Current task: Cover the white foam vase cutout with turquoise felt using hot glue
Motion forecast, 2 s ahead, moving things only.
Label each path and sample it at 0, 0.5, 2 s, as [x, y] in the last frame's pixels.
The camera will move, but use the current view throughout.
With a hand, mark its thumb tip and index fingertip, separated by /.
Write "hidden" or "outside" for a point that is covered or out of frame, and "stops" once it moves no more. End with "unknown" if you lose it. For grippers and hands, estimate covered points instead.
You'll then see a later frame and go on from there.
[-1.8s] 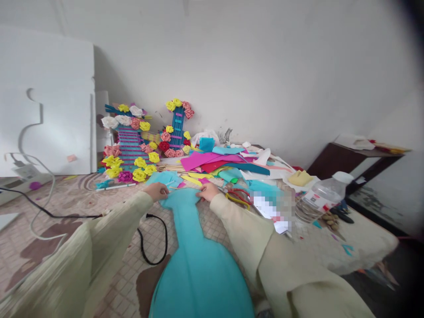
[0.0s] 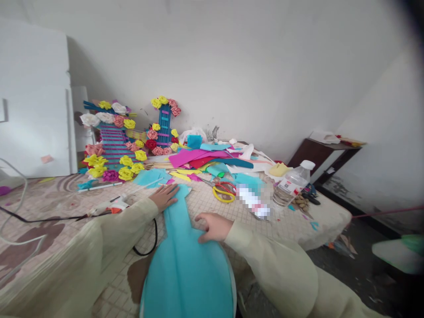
right hand: [199, 245]/[195, 222] [203, 253]/[198, 228] outside/[175, 275]

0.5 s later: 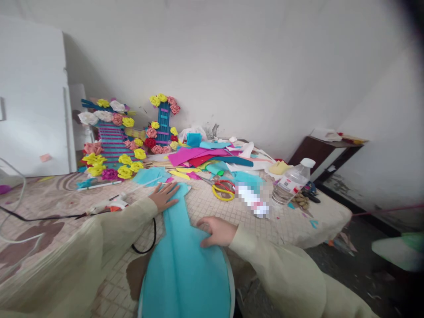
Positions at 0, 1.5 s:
right hand: [201, 251]/[196, 227] outside/[173, 273]

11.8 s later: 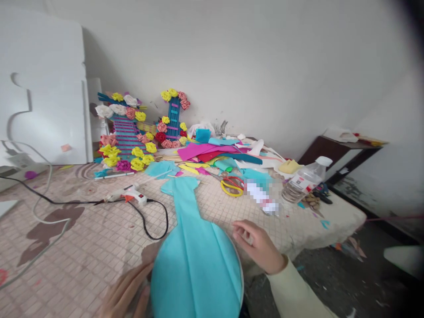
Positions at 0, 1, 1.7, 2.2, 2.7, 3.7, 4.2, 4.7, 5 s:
turquoise vase-shaped felt: [195, 252] [197, 263] [197, 265] [197, 266] [196, 266] [199, 268] [197, 266] stops
left hand: [147, 293]/[153, 266] [160, 292]/[162, 266] [158, 291]/[161, 264] [158, 290]/[161, 264] [156, 292]/[160, 265] [213, 258]/[217, 231] [214, 271]/[218, 235] [215, 268]/[216, 232] [213, 266]/[217, 232]
right hand: [236, 236]/[231, 227] [241, 266]/[236, 255] stops

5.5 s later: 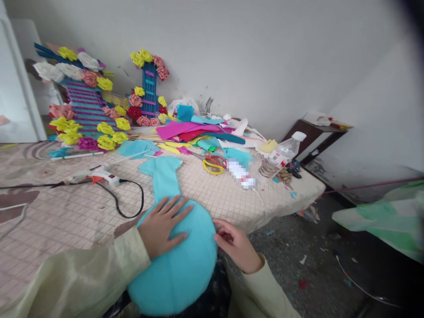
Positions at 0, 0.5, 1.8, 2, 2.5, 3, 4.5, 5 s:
turquoise vase-shaped felt: [172, 237] [173, 231] [176, 221] [176, 220] [179, 221] [178, 220] [175, 220] [174, 226]
white hot glue gun: [99, 175] [99, 175] [99, 175] [99, 175] [99, 175] [99, 175] [99, 175] [94, 166]
right hand: [215, 236]/[211, 223] [187, 190]/[183, 187] [162, 187]/[157, 171] [162, 189]/[157, 170] [152, 180]/[147, 166] [152, 181]/[149, 164] [136, 169]/[135, 163] [92, 176]/[102, 171]

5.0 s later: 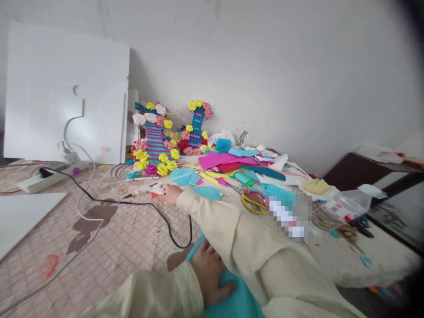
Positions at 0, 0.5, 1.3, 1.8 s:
white hot glue gun: [156, 190] [222, 180] [222, 199] [217, 189]
right hand: [155, 200]/[161, 196] [223, 178]/[220, 183] [222, 199]/[218, 206] [215, 192]/[216, 195]

